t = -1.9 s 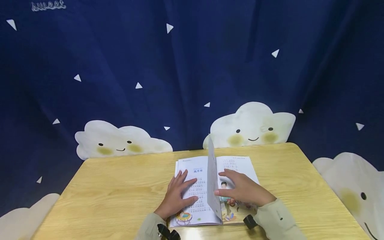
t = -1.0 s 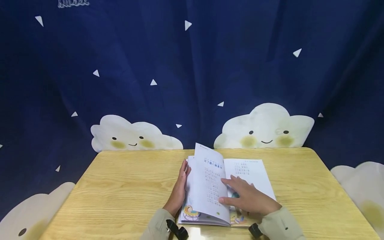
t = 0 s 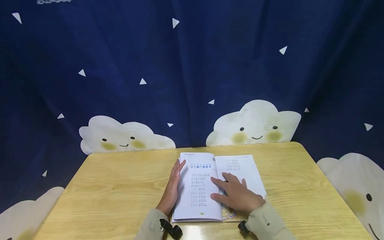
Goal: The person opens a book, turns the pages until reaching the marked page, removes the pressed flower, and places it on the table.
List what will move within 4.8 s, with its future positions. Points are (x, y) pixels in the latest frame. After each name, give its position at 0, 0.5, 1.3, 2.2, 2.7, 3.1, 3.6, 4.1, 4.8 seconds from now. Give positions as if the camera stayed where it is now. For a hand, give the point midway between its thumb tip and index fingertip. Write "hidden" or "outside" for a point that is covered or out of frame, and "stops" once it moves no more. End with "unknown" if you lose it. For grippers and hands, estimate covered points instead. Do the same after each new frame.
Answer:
left hand: (184, 166) (184, 167) (200, 183) stops
right hand: (213, 186) (212, 186) (213, 186) (221, 174) (239, 166) (244, 169) stops

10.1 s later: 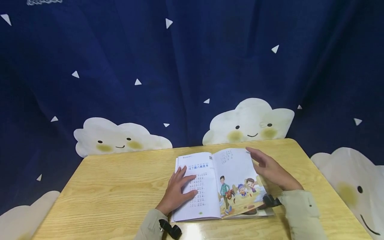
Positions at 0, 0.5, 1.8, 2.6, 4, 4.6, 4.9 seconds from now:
right hand: (249, 156) (240, 166) (212, 182) (207, 187) unknown

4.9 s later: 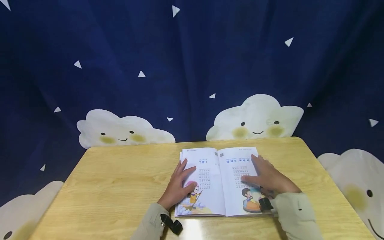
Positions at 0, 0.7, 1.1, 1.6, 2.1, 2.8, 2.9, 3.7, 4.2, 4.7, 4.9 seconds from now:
right hand: (247, 166) (249, 168) (248, 166) (245, 163) (245, 162) (244, 163) (246, 163) (244, 152) (239, 160) (219, 175) (214, 178)

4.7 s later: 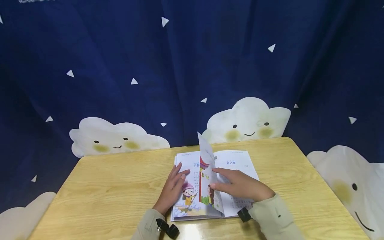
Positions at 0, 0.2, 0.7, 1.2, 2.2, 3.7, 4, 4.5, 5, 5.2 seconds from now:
left hand: (189, 173) (185, 171) (178, 167) (179, 166) (188, 175) (195, 181) unknown
right hand: (213, 177) (208, 180) (206, 186) (206, 189) (225, 172) (244, 167) (243, 166) (240, 165) (239, 163) (239, 160)

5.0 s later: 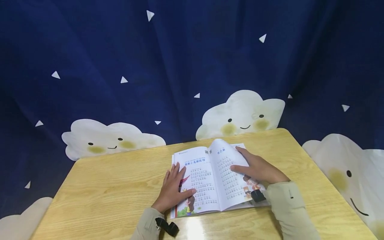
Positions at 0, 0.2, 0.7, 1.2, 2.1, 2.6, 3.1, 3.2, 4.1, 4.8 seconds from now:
right hand: (235, 157) (235, 154) (233, 151) (232, 150) (212, 172) (203, 179) (197, 186) (196, 188) (195, 189) (207, 176)

